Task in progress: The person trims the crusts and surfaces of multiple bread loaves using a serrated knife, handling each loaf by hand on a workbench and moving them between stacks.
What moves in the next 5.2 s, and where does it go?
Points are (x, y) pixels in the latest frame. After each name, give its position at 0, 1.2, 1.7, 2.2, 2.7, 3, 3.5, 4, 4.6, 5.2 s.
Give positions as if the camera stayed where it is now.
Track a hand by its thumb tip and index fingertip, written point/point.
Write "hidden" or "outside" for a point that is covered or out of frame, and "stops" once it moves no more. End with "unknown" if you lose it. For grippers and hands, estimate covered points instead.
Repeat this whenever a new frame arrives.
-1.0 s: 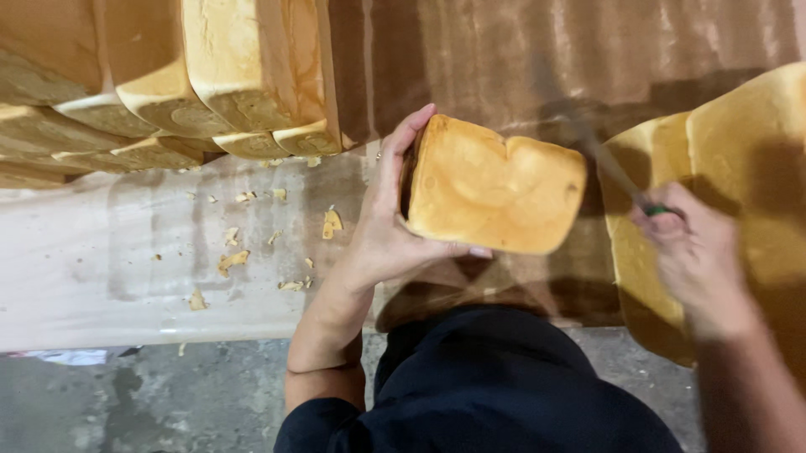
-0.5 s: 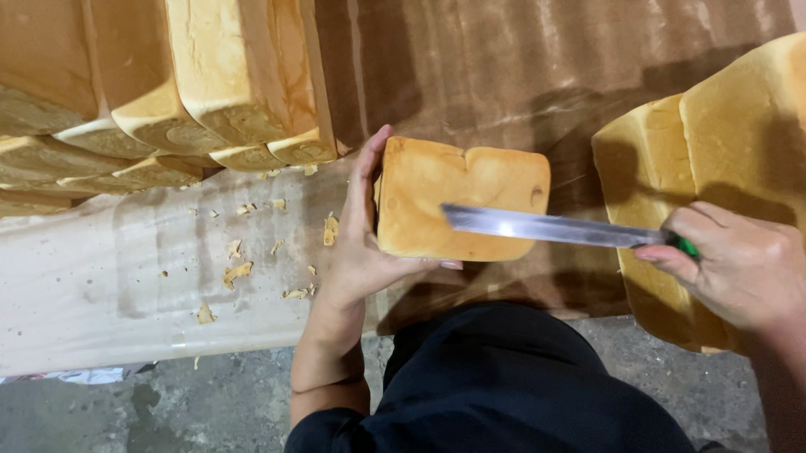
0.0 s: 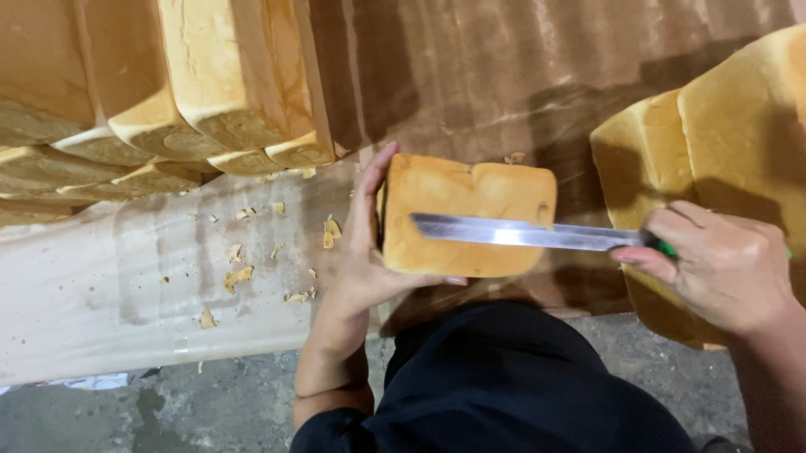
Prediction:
long golden bread loaf: (466, 215) (447, 232) (462, 245) (468, 259) (452, 228) (336, 193) (368, 167) (528, 198) (532, 210) (509, 193)
green-handled serrated knife: (567, 235) (490, 257) (537, 240) (557, 216) (525, 151) (564, 209) (520, 282) (603, 339) (595, 370) (643, 365)
left hand: (459, 284)/(386, 145) (484, 294)/(416, 157) (495, 310)/(444, 178) (500, 324)/(453, 190) (427, 274)/(387, 159) (320, 254)/(279, 173) (261, 165)/(272, 122) (414, 110)/(440, 99) (497, 192)/(470, 193) (475, 201)/(464, 180)
right hand: (624, 261)/(672, 248) (557, 266)/(624, 247) (606, 262)/(653, 244) (651, 237)/(684, 229) (589, 196)/(589, 187) (556, 213)/(569, 208) (517, 220)/(498, 223) (613, 286)/(584, 295) (588, 389)/(586, 393) (614, 397)/(607, 393)

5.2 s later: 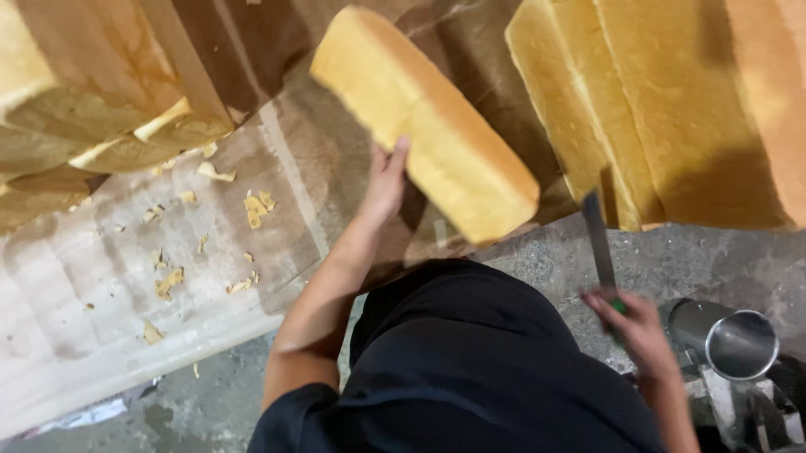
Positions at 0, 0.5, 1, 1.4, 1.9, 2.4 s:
long golden bread loaf: (424, 123) (405, 162) (518, 120) (550, 133) stops
green-handled serrated knife: (604, 267) (520, 173) (610, 178) (436, 142) (326, 154) (421, 169)
left hand: (403, 142)/(389, 123) (386, 169)/(381, 157) (504, 144)/(471, 123) (436, 182)/(442, 162) (353, 203)/(301, 174) (686, 254)/(638, 168)
right hand: (591, 302)/(584, 299) (494, 229)/(501, 211) (581, 255)/(606, 242) (456, 234)/(460, 181) (634, 263)/(770, 228) (668, 228)/(776, 211)

